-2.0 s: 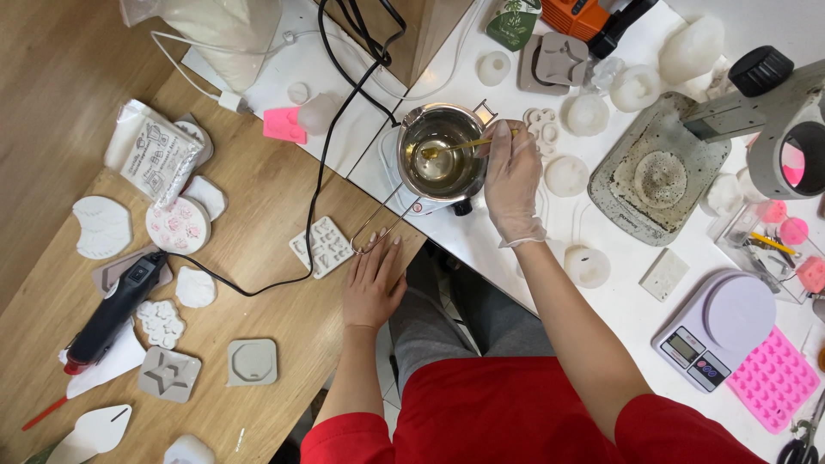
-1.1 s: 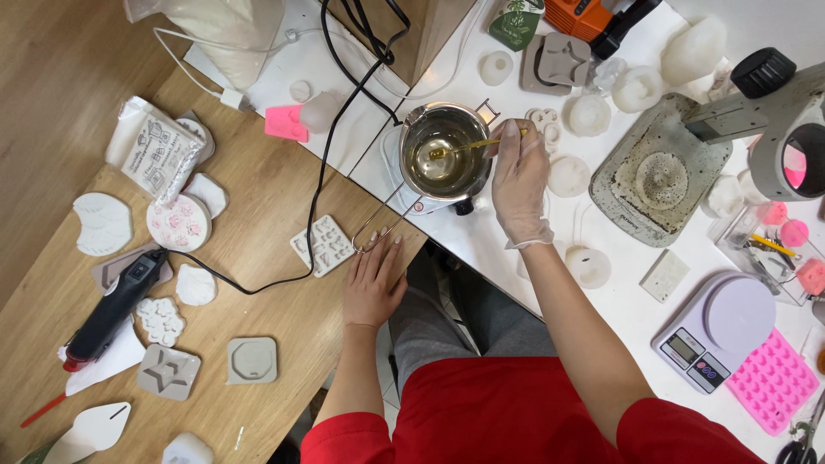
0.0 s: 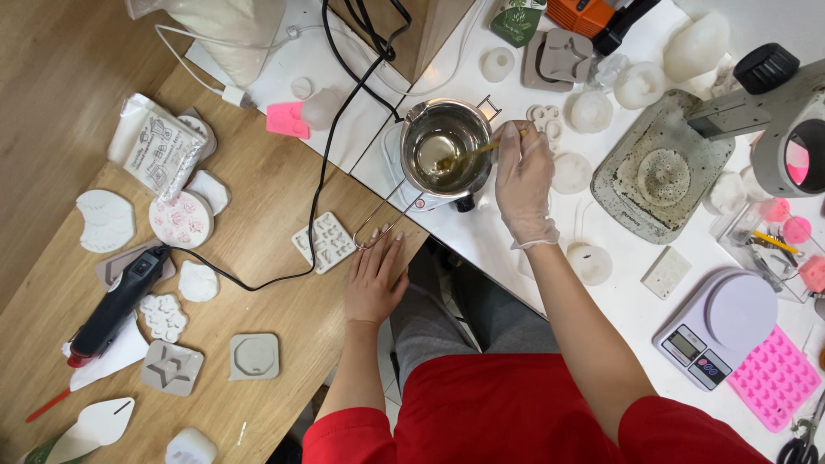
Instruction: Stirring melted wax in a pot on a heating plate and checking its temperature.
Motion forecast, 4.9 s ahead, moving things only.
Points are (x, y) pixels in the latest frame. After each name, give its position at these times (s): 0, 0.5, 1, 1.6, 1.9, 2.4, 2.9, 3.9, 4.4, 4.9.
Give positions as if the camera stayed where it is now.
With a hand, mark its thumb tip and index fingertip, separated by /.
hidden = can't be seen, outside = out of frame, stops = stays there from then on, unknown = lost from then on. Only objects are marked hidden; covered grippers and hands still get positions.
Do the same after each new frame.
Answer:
gold stirring spoon: (472, 155) (466, 142) (476, 148) (476, 148) (480, 145) (479, 154) (469, 157) (496, 155) (488, 150) (478, 160)
right hand: (512, 125)/(494, 141) (501, 128)/(481, 141) (517, 131)/(495, 144) (516, 126)/(492, 140) (516, 127)/(493, 141) (517, 129)/(493, 145) (502, 133)/(482, 148) (529, 164)/(513, 164) (541, 160)/(519, 151) (518, 170)/(504, 163)

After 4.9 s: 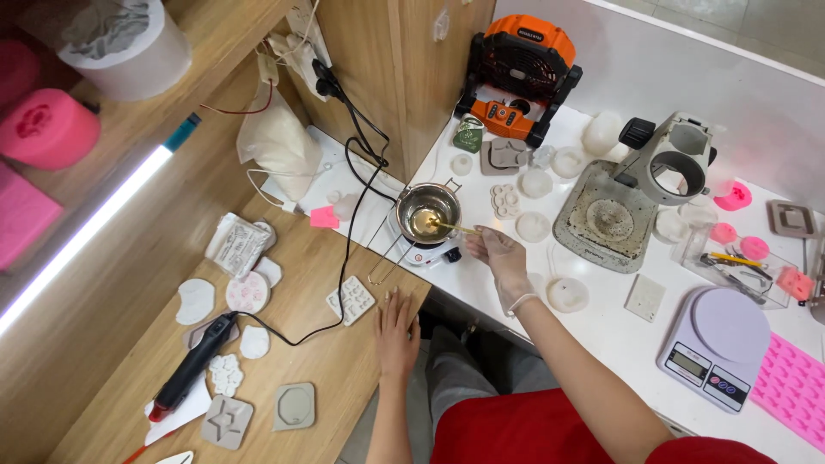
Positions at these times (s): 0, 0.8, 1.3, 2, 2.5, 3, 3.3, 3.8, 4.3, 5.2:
steel melting pot with wire handle: (428, 214) (428, 214) (428, 214) (425, 210) (421, 208) (419, 208) stops
left hand: (415, 320)/(409, 296) (413, 325)/(409, 305) (396, 250)/(368, 235) (403, 251)/(391, 267) stops
right hand: (485, 230)/(477, 228) (473, 244)/(478, 246) (488, 227)/(473, 214) (479, 233)/(467, 221) (472, 233)/(459, 224) (467, 224)/(466, 227) (464, 222)/(466, 228) (465, 223)/(468, 234) (456, 231)/(455, 235) (496, 244)/(479, 229)

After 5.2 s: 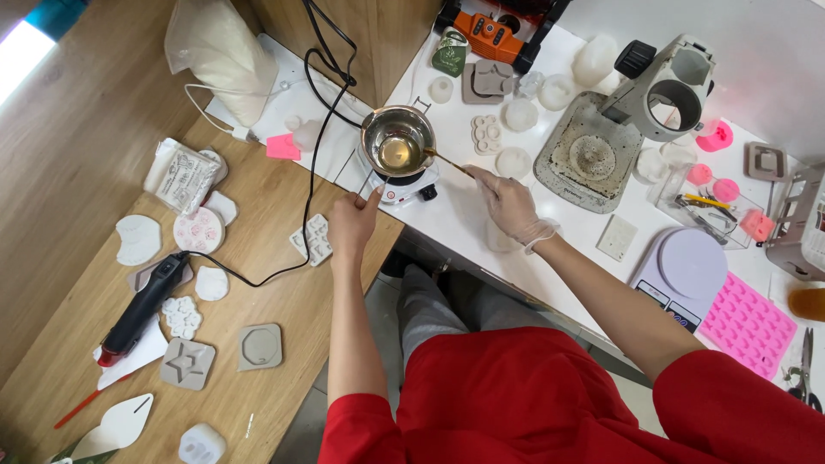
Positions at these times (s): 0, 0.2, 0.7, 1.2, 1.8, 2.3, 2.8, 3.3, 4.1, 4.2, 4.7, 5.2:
gold stirring spoon: (451, 164) (458, 164) (456, 169) (456, 164) (453, 175) (456, 170) (455, 171) (441, 174) (423, 138) (423, 137) (419, 144) (414, 147)
left hand: (379, 193)/(369, 216) (380, 192)/(369, 216) (381, 193)/(370, 217) (380, 193)/(370, 217) (381, 193)/(370, 216) (380, 192)/(369, 217) (379, 193)/(368, 218) (378, 193)/(368, 216) (377, 194)/(368, 218) (379, 194)/(368, 218) (379, 193)/(368, 218) (378, 193)/(352, 204)
right hand: (486, 185)/(468, 169) (490, 186)/(472, 167) (491, 192)/(472, 175) (487, 189)/(469, 168) (485, 204)/(467, 180) (489, 198)/(472, 176) (486, 202)/(468, 179) (469, 193)/(455, 182) (438, 139)/(441, 140) stops

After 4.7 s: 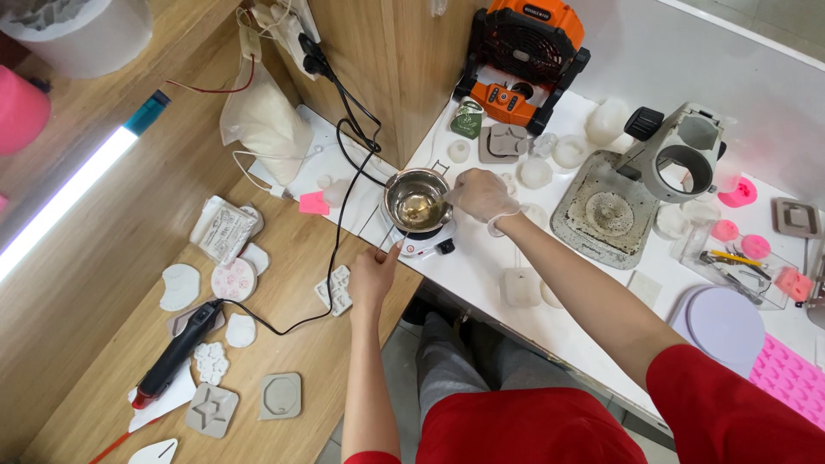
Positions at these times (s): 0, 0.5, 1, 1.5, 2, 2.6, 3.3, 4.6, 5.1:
orange digital probe thermometer: hidden hidden hidden hidden hidden hidden hidden (192, 388) (141, 396)
thin orange probe cover: (109, 448) (109, 448) (109, 448) (109, 448) (109, 448) (109, 448) (109, 448) (87, 411) outside
left hand: (399, 247)/(388, 270) (398, 247)/(373, 257) (451, 252)/(424, 230) (444, 284)/(446, 289) (505, 286)/(500, 282) (476, 286)/(473, 278) (292, 342)/(292, 327) (141, 385)/(135, 400) (58, 422)/(86, 395)
right hand: (452, 197)/(457, 199) (450, 197)/(461, 196) (520, 253)/(516, 244) (587, 256)/(572, 251) (605, 250)/(590, 244) (585, 257)/(566, 251) (433, 255)/(425, 254) (245, 383)/(243, 391) (212, 367)/(217, 358)

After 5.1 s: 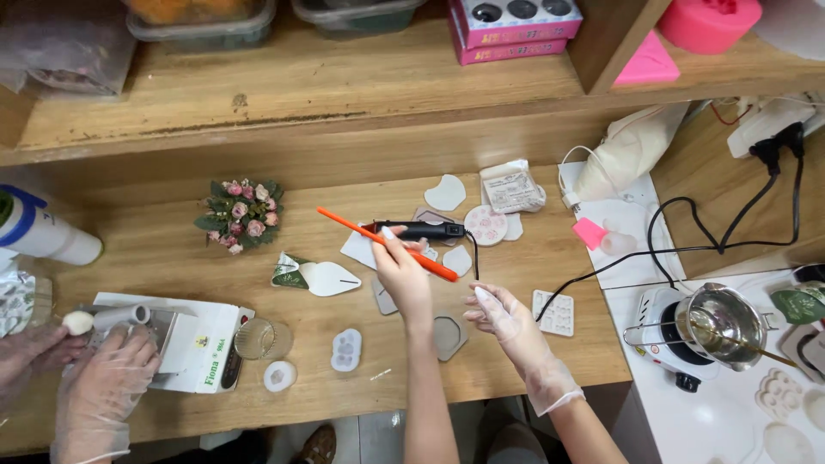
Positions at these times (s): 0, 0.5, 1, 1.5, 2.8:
orange digital probe thermometer: (432, 266) (705, 350) outside outside outside
thin orange probe cover: (353, 227) (746, 287) outside outside outside
left hand: (386, 233)/(403, 231) (686, 305)/(705, 300) outside outside outside
right hand: (483, 293)/(475, 285) (724, 349)/(703, 339) outside outside outside

